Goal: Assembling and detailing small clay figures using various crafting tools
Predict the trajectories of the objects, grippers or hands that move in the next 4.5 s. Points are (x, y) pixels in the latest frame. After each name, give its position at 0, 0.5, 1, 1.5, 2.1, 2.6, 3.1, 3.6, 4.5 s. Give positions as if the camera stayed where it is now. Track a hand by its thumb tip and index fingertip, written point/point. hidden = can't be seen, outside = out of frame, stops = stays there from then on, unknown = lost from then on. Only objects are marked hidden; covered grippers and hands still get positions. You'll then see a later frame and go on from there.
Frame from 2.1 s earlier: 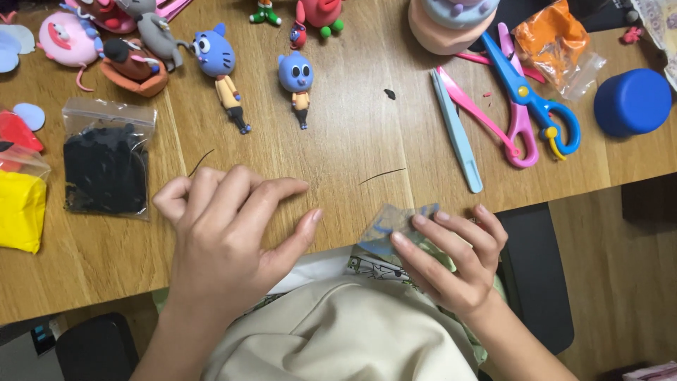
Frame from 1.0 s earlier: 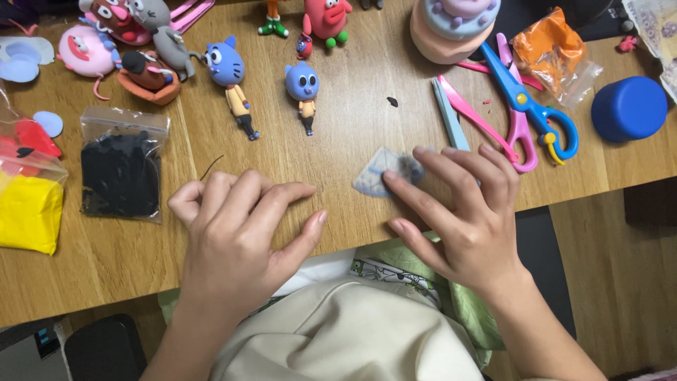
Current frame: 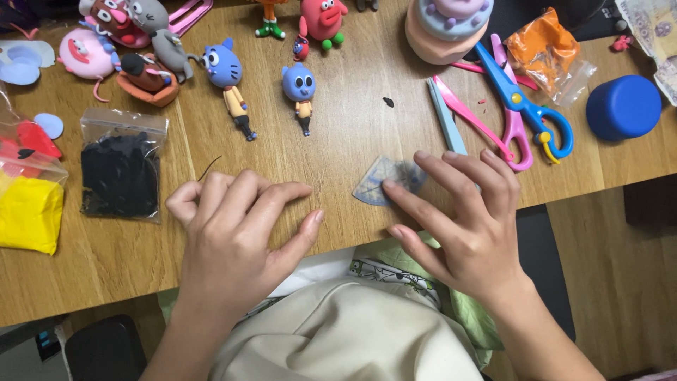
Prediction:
clear plastic protractor piece: (386, 181) (386, 183) (389, 190) (386, 181) (393, 218) (406, 172) (377, 183) stops
right hand: (390, 224)/(388, 184) (392, 224)/(389, 184) (387, 216)/(391, 190) (380, 205)/(389, 153) (413, 222)/(425, 218) (440, 170)/(437, 181) (398, 212)/(384, 199) (379, 245)/(372, 196) (377, 221)/(381, 160)

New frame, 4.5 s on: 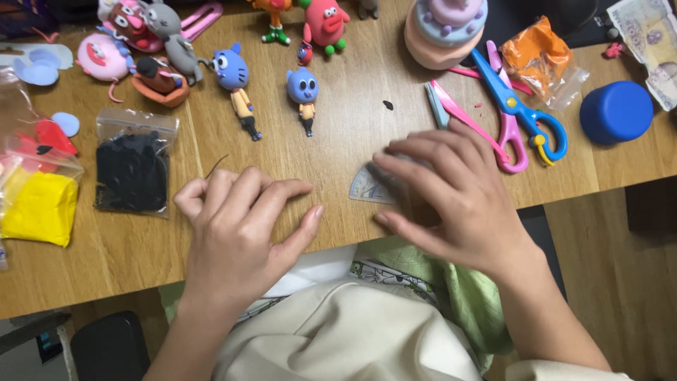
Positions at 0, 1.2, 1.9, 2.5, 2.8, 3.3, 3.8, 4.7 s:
clear plastic protractor piece: (373, 183) (379, 182) (380, 189) (399, 199) (374, 182) (377, 175) (376, 173) (363, 158)
light blue tweezers: (438, 109) (438, 109) (438, 109) (438, 109) (438, 109) (438, 109) (449, 146) (476, 174)
thin black clay strand: hidden hidden hidden hidden hidden (373, 175) (374, 175) (361, 153)
left hand: (320, 206)/(305, 192) (318, 209)/(305, 194) (319, 207)/(305, 192) (320, 205)/(306, 190) (319, 206)/(305, 194) (329, 210)/(319, 189) (374, 235)/(374, 190) (334, 194)/(341, 168)
right hand: (375, 218)/(380, 159) (376, 257)/(373, 196) (384, 214)/(390, 160) (387, 210)/(399, 191) (378, 207)/(379, 198) (431, 192)/(426, 178) (446, 155)/(458, 138) (521, 199)/(474, 165)

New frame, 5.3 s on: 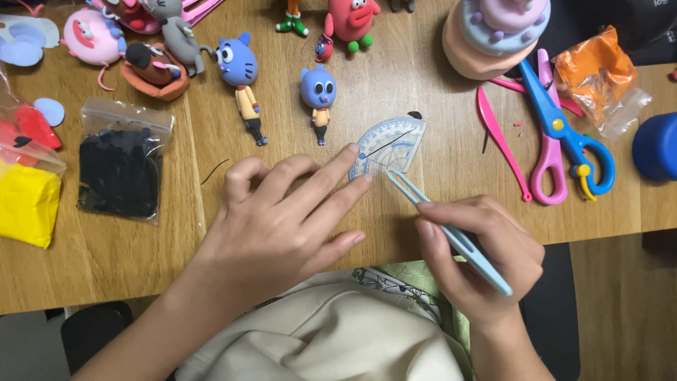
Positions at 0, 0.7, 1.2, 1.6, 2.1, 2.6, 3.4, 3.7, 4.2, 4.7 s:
clear plastic protractor piece: (388, 147) (388, 151) (385, 156) (385, 161) (378, 165) stops
light blue tweezers: (450, 232) (408, 221) (428, 224) (461, 226) (450, 227) (442, 238) (168, 220) (158, 208) (156, 202) (159, 199)
thin black clay strand: (388, 143) (387, 148) (387, 153) (387, 157) (378, 159) stops
left hand: (362, 228)/(363, 177) (359, 224)/(359, 180) (360, 222)/(358, 183) (370, 244)/(367, 193) (319, 292)/(312, 271) (192, 244)/(198, 224) (162, 210)/(166, 175) (166, 202)/(165, 173) stops
right hand: (427, 219)/(427, 211) (398, 211)/(406, 216) (414, 214)/(421, 220) (442, 213)/(453, 196) (438, 204)/(446, 188) (435, 209)/(451, 199) (218, 215)/(233, 221) (215, 213)/(224, 214) stops

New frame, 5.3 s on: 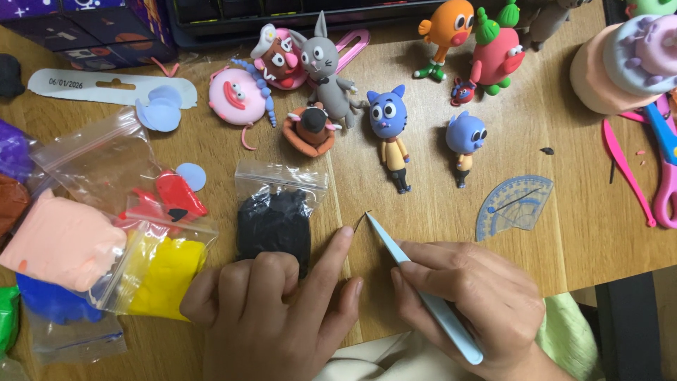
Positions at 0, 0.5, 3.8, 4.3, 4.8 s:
light blue tweezers: (425, 289) (429, 293) hidden (541, 199) (512, 177)
small blue clay cat figure: (465, 144) (465, 144) (316, 214) (323, 216) (326, 221)
left hand: (355, 273)/(345, 232) (354, 274)/(348, 234) (313, 274)/(285, 213) (310, 263)/(294, 212) (318, 260)/(303, 204)

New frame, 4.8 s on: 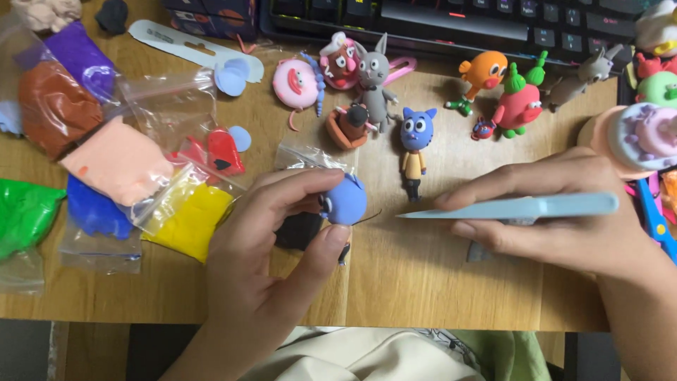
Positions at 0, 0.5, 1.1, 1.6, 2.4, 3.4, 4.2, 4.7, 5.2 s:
light blue tweezers: (511, 208) (482, 193) (464, 183) (462, 178) (530, 287) (486, 184) (483, 176) (533, 180) (636, 239)
small blue clay cat figure: (345, 207) (338, 206) (335, 206) (334, 208) (336, 215) (329, 202) (327, 198) (326, 199) (385, 210)
bag of black clay: (301, 220) (301, 220) (301, 220) (301, 220) (301, 220) (301, 220) (301, 220) (301, 220) (301, 183)
left hand: (338, 230)/(336, 182) (331, 235)/(332, 184) (326, 237)/(328, 174) (325, 236)/(328, 176) (326, 238)/(325, 188) (318, 230)/(309, 175) (314, 224)/(305, 170) (316, 226)/(307, 171) (383, 237)/(371, 188)
right hand: (457, 237)/(444, 205) (431, 212)/(436, 203) (419, 209)/(422, 191) (419, 203)/(418, 190) (503, 284)/(513, 260) (436, 188)/(444, 176) (434, 182)/(439, 173) (475, 182)/(482, 174) (576, 228)/(585, 215)

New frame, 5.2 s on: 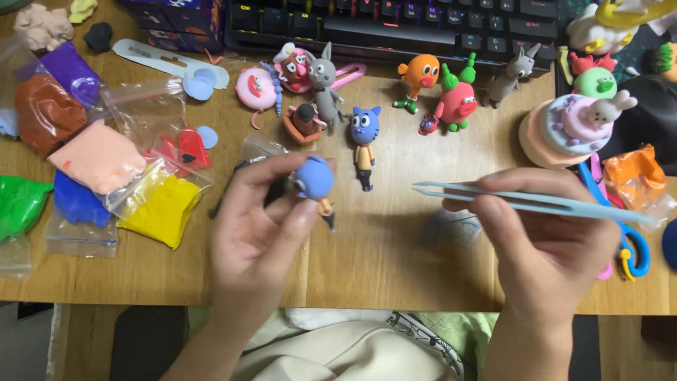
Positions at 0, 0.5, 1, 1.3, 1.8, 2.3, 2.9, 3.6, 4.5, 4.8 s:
light blue tweezers: (532, 203) (451, 189) (443, 184) (443, 184) (475, 193) (497, 256) (487, 248) stops
small blue clay cat figure: (315, 186) (304, 200) (306, 200) (306, 201) (309, 202) (345, 219) stops
left hand: (314, 210)/(303, 168) (294, 219)/(286, 185) (299, 221)/(289, 189) (299, 222)/(289, 189) (301, 224)/(295, 188) (333, 235)/(341, 196) (333, 236)/(348, 197) stops
right hand: (484, 198)/(494, 187) (408, 188)/(418, 177) (400, 184)/(410, 173) (400, 182)/(409, 175) (433, 187)/(442, 181) (453, 255)/(466, 237) (441, 249)/(454, 233) stops

